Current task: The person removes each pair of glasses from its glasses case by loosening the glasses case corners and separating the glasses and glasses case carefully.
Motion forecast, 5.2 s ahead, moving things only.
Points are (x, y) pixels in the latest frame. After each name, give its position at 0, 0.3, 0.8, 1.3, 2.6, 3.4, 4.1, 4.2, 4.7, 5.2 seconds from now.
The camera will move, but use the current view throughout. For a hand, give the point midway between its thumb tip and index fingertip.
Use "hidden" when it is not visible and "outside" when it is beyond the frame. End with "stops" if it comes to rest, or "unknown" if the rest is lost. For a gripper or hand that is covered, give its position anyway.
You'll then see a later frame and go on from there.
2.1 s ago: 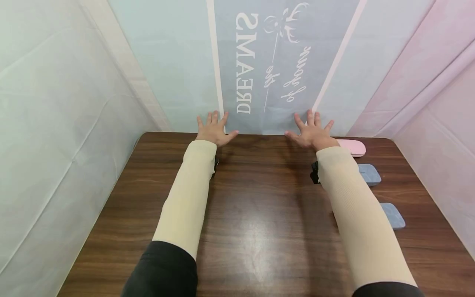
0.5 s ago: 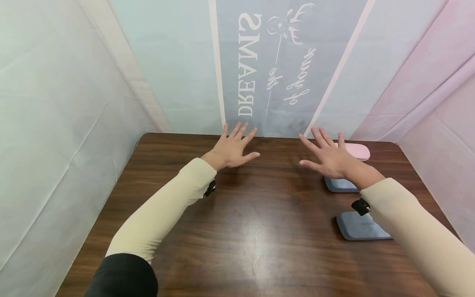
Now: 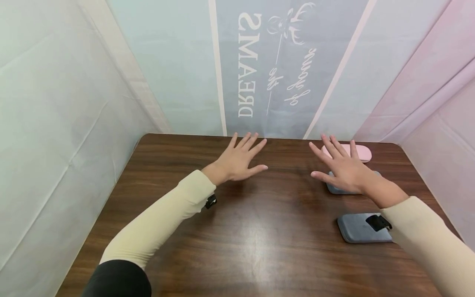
blue glasses case: (367, 229) (367, 229) (367, 229) (367, 229) (367, 229) (367, 229) (369, 217) (369, 217) (367, 217) (361, 215)
right hand: (316, 158) (323, 169) (340, 186) (358, 202) (391, 225) (387, 225) (388, 225) (388, 226) (387, 227) (382, 227)

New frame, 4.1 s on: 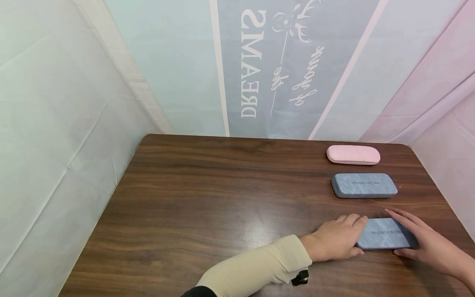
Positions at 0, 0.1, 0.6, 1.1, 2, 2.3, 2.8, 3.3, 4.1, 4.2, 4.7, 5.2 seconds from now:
blue glasses case: (384, 233) (384, 233) (382, 233) (376, 232) (362, 229) (355, 228) (337, 222) (321, 217) (293, 212) (290, 210) (276, 204) (268, 205)
left hand: (373, 238) (373, 239) (370, 238) (365, 235) (352, 232) (344, 230) (327, 223) (311, 218) (282, 212) (278, 210) (265, 204) (256, 203)
right hand: (398, 232) (398, 232) (396, 234) (391, 233) (378, 233) (370, 231) (352, 226) (335, 221) (308, 215) (305, 213) (291, 208) (283, 206)

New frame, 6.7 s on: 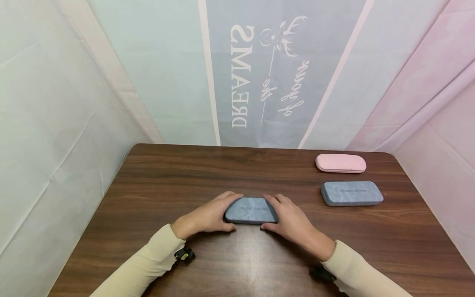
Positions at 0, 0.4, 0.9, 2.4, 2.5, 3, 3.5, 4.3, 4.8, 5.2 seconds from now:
right hand: (266, 212) (267, 213) (269, 214) (269, 211) (269, 211) (269, 210) (270, 208) (270, 206) (271, 204) (270, 201)

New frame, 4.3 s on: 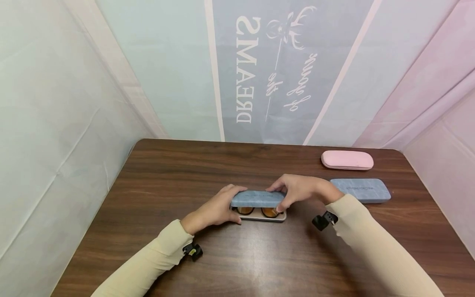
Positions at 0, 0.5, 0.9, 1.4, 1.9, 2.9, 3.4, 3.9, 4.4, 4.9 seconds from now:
right hand: (275, 203) (275, 201) (275, 198) (276, 196) stops

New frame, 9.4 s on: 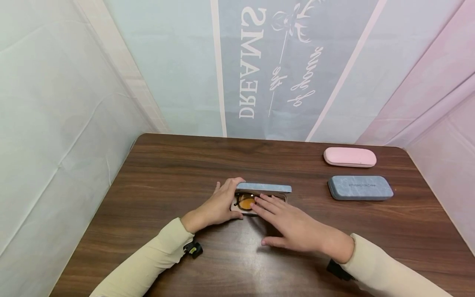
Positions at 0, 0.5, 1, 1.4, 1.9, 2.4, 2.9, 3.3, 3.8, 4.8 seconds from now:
right hand: (260, 226) (259, 213) (263, 204) stops

